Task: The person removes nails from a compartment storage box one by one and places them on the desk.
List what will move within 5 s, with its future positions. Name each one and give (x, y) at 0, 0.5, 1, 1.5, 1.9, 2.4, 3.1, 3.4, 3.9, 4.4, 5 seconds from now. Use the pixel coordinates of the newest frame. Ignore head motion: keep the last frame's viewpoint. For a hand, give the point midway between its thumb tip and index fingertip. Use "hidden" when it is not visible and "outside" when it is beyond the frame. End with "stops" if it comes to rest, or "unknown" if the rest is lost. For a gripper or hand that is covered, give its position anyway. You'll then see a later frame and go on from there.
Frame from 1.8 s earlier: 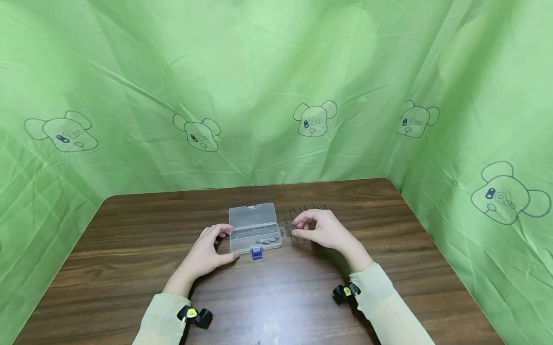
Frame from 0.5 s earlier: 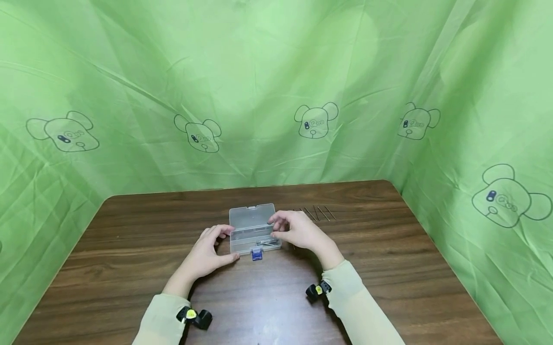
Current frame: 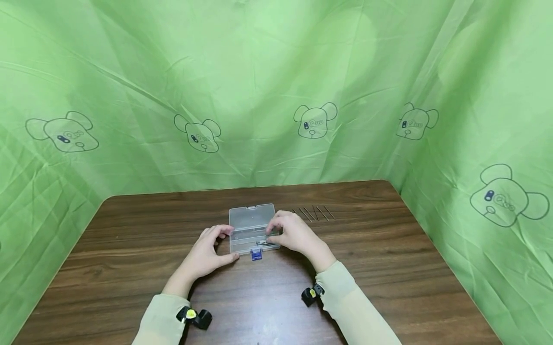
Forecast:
thin metal nail: hidden hidden hidden hidden (266, 240) (280, 221) (305, 217) (311, 221) (312, 231) stops
right hand: (265, 240) (264, 244) (263, 246) (265, 245) (264, 242) (279, 222) (307, 222) (312, 226) (312, 233) stops

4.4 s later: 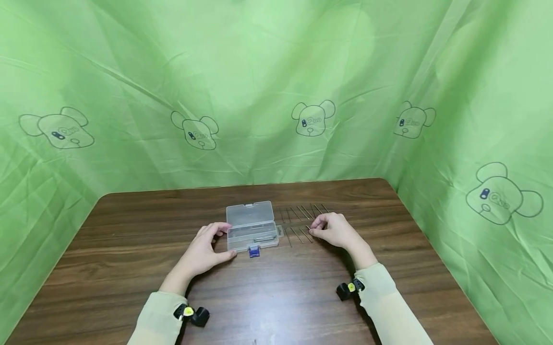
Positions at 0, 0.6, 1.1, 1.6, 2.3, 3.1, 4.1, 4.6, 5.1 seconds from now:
right hand: (311, 233) (312, 232) (303, 227) (274, 223) (260, 237) (258, 242) stops

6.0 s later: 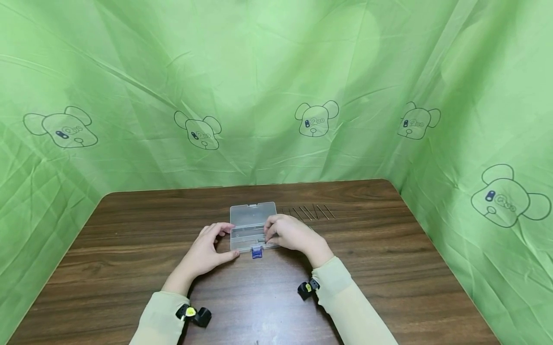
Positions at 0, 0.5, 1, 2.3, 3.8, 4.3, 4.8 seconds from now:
thin metal nail: hidden (265, 238) (266, 232) (322, 220) (321, 228) (322, 230) hidden
right hand: (265, 244) (265, 244) (265, 234) (323, 225) (322, 232) (320, 229) (294, 220)

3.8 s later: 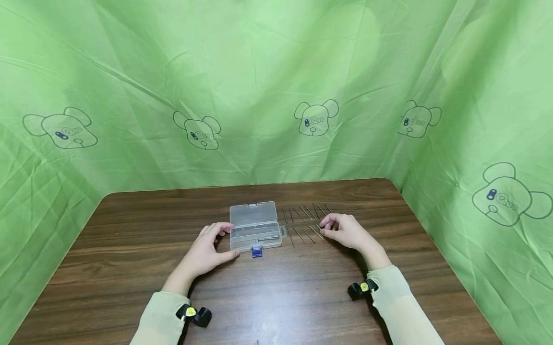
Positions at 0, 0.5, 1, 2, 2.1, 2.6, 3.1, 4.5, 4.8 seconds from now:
right hand: (322, 232) (320, 229) (294, 219) (268, 232) (267, 234) (264, 242) stops

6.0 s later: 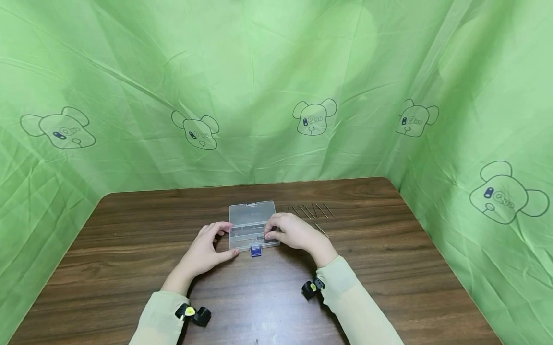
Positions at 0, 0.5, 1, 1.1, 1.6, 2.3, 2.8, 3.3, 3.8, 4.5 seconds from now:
thin metal nail: (265, 235) (270, 227) (298, 212) (303, 210) (326, 215) (327, 226) (329, 228) stops
right hand: (264, 238) (269, 230) (298, 216) (304, 215) (326, 219) (328, 228) (328, 231) (329, 231) (325, 225) (305, 228)

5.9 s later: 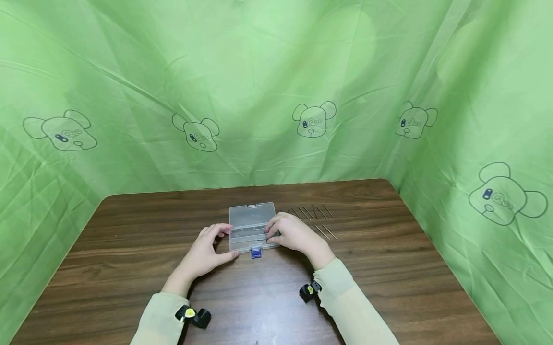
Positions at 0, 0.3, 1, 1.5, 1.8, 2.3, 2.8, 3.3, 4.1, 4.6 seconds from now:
thin metal nail: hidden hidden hidden hidden hidden hidden (266, 240) (266, 235) (274, 223) (307, 213)
right hand: (266, 243) (264, 243) (264, 243) (263, 243) (264, 243) (265, 245) (265, 244) (265, 238) (272, 224) (308, 214)

